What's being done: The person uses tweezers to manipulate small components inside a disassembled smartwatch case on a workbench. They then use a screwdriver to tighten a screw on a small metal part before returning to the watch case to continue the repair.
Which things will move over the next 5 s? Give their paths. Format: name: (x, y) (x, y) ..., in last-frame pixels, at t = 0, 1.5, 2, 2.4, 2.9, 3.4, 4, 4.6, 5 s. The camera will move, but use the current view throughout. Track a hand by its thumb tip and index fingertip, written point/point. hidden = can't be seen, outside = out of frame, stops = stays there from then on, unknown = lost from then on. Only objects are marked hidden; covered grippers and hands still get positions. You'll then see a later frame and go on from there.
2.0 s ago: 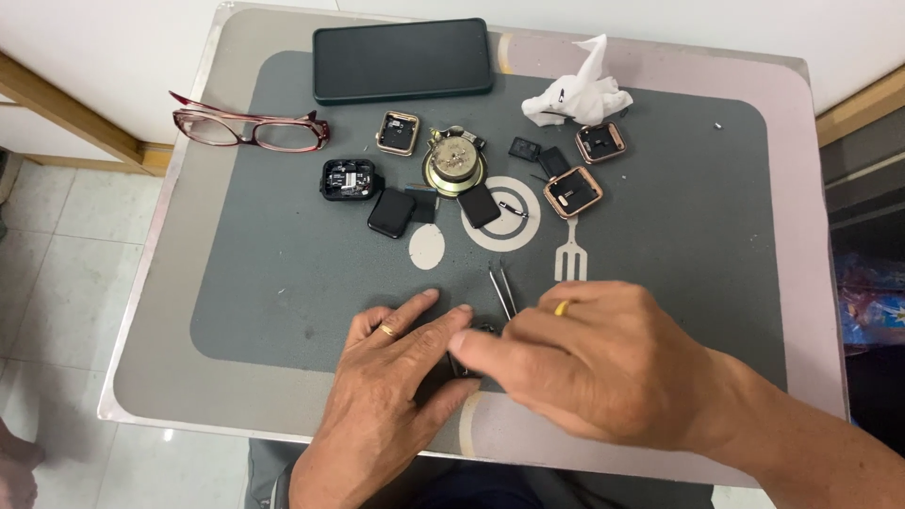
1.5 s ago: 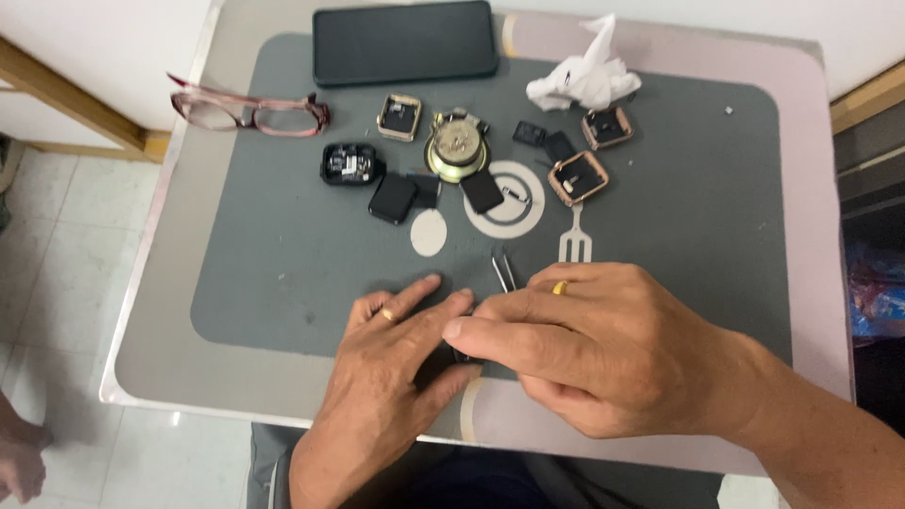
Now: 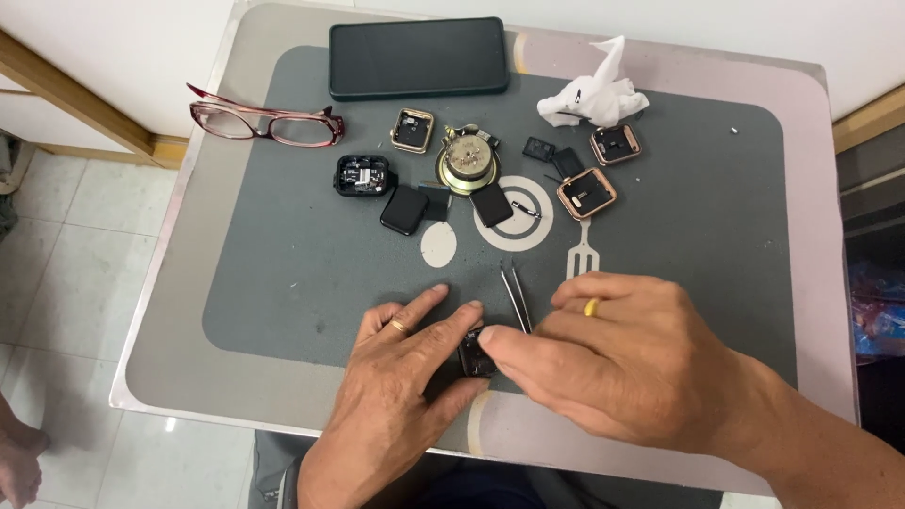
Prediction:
right hand: (498, 344)/(499, 335) (508, 337)/(481, 343) (501, 349)/(481, 345) (495, 350)/(481, 341) (516, 332)/(483, 329) (505, 319)/(485, 316) (503, 349)/(479, 327) (517, 342)/(533, 358) (498, 339)/(501, 330)

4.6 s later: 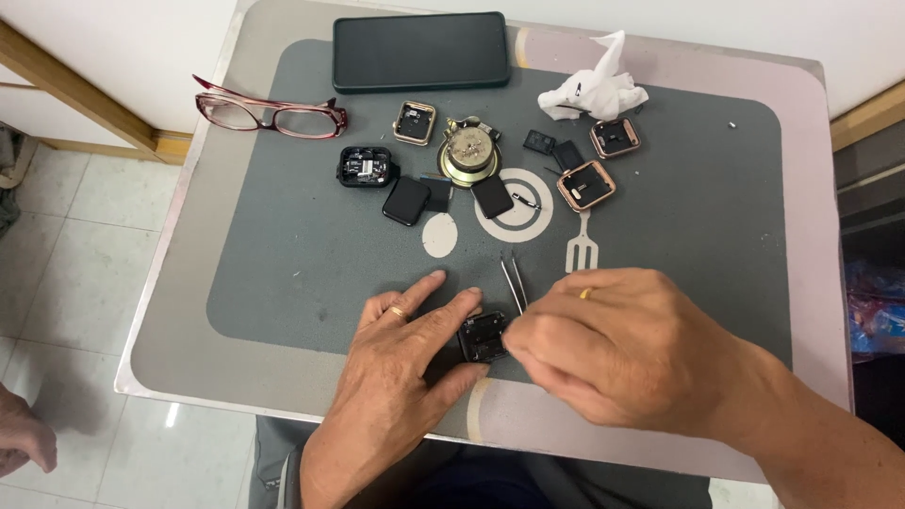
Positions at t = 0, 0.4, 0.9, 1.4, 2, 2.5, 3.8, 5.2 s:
small precision screwdriver: (501, 335) (500, 336) (499, 338) (472, 322) (473, 321) (478, 323) hidden (472, 313)
right hand: (514, 327)/(530, 342) (496, 324)/(498, 314) (497, 337)/(550, 341) (508, 337)/(480, 334) (513, 336)/(478, 338) (502, 329)/(495, 316) (501, 320)/(485, 314) (492, 315)/(489, 305)

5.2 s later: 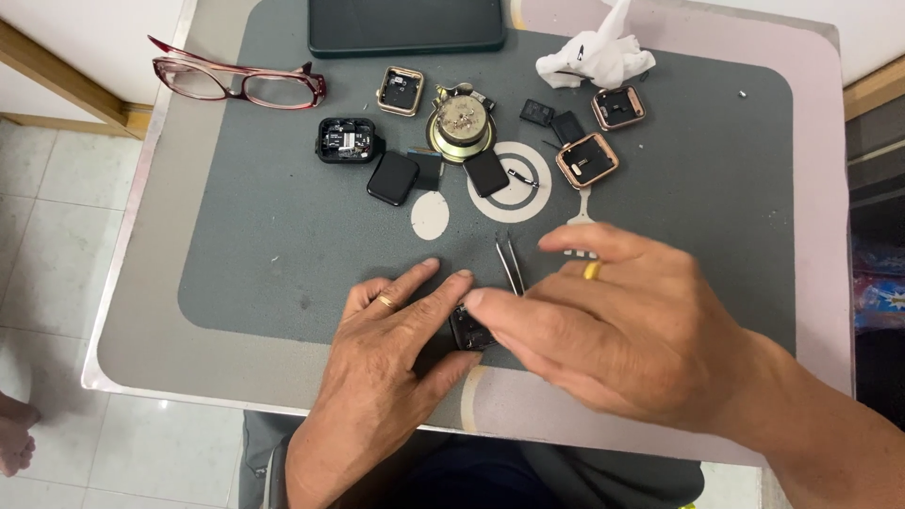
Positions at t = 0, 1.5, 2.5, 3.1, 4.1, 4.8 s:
left hand: (473, 351)/(464, 279) (474, 352)/(465, 278) (477, 352)/(465, 279) (478, 356)/(466, 283) (458, 340)/(462, 287) (454, 352)/(458, 287)
right hand: (487, 305)/(484, 295) (521, 289)/(484, 292) (526, 302)/(482, 309) (494, 309)/(498, 294) (499, 345)/(466, 344) (503, 328)/(462, 316)

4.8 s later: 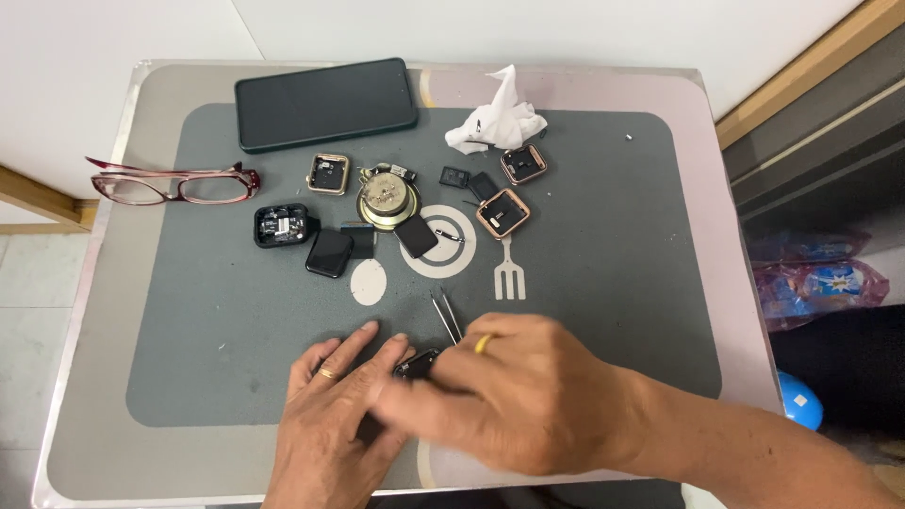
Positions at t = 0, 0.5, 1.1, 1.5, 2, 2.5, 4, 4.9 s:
left hand: (409, 407)/(400, 345) (407, 404)/(400, 345) (415, 398)/(400, 346) (420, 395)/(401, 343) (423, 403)/(404, 343) (417, 402)/(400, 345) (393, 394)/(396, 343) (399, 396)/(397, 343)
right hand: (417, 387)/(379, 382) (436, 411)/(414, 395) (448, 385)/(406, 384) (446, 394)/(397, 382) (432, 338)/(395, 358) (405, 429)/(370, 432) (426, 378)/(370, 405) (435, 398)/(396, 402)

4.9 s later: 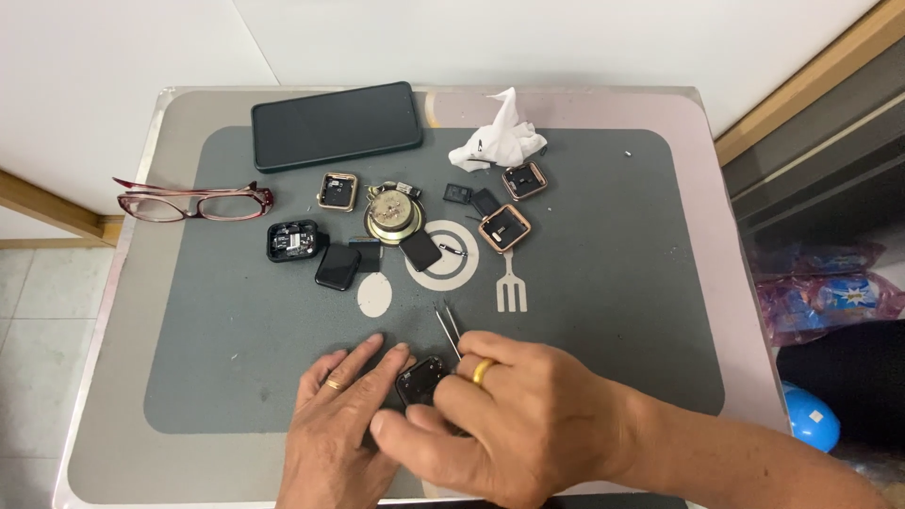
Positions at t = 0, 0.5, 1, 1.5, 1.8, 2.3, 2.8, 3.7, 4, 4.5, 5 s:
small precision screwdriver: hidden hidden hidden (393, 368) (414, 357) (413, 360) (412, 362) hidden hidden hidden hidden
open black smartwatch case: (421, 382) (418, 380) (421, 378) (425, 387) (427, 384) (421, 391) (425, 385) (428, 390) (399, 410) (410, 400) (422, 389)
left hand: (403, 407)/(401, 355) (419, 412)/(404, 354) (406, 411)/(403, 357) (429, 412)/(403, 351) (431, 413)/(405, 349) (432, 412)/(406, 347) (433, 414)/(407, 348) (432, 413)/(412, 347) (409, 437)/(386, 379) (368, 465)/(341, 412) (428, 411)/(408, 353)
right hand: (435, 407)/(398, 411) (431, 384)/(378, 397) (421, 402)/(386, 402) (438, 352)/(399, 358) (432, 351)/(416, 336) (456, 368)/(400, 381) (433, 361)/(420, 348) (460, 362)/(401, 370) (409, 390)/(367, 378) outside (431, 356)/(392, 359)

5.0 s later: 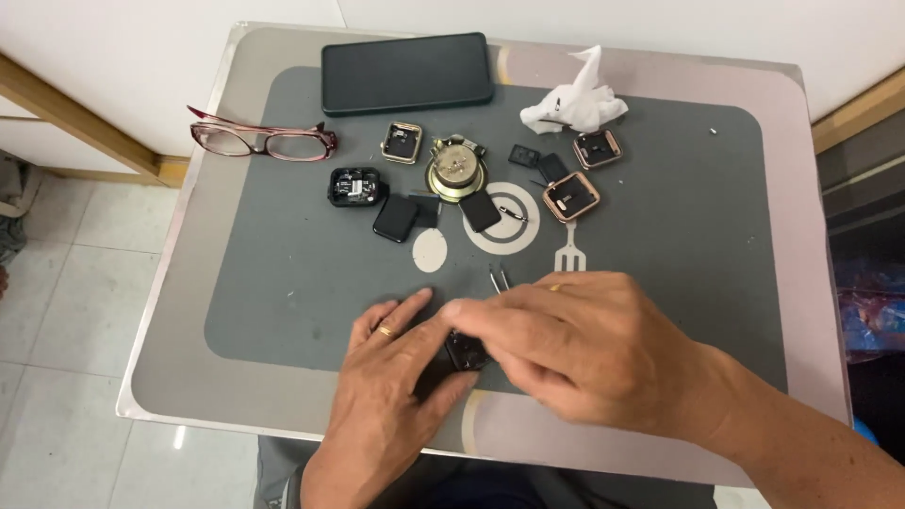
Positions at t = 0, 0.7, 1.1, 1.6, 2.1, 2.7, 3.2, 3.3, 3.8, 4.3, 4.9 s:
small precision screwdriver: hidden (489, 334) (495, 340) (455, 319) hidden hidden (451, 300) (452, 299) (454, 291) hidden hidden
open black smartwatch case: (467, 349) (472, 345) (473, 344) (456, 330) (457, 329) (461, 334) (458, 334) (459, 335) (458, 333) (458, 341) hidden
left hand: (469, 372)/(457, 311) (473, 371)/(458, 312) (475, 373)/(457, 306) (464, 356)/(440, 290) (460, 349)/(441, 291) (465, 353)/(442, 295) (464, 356)/(443, 289) (464, 354)/(444, 300) (465, 358)/(444, 293) (467, 356)/(449, 295) (469, 353)/(449, 301)
right hand: (495, 313)/(464, 308) (495, 334)/(513, 342) (477, 388)/(510, 338) (465, 314)/(475, 316) (494, 302)/(410, 281) (494, 307)/(421, 291) (465, 288)/(462, 288) (495, 304)/(423, 286) (462, 285)/(462, 275) (500, 307)/(426, 292) (514, 318)/(428, 319)

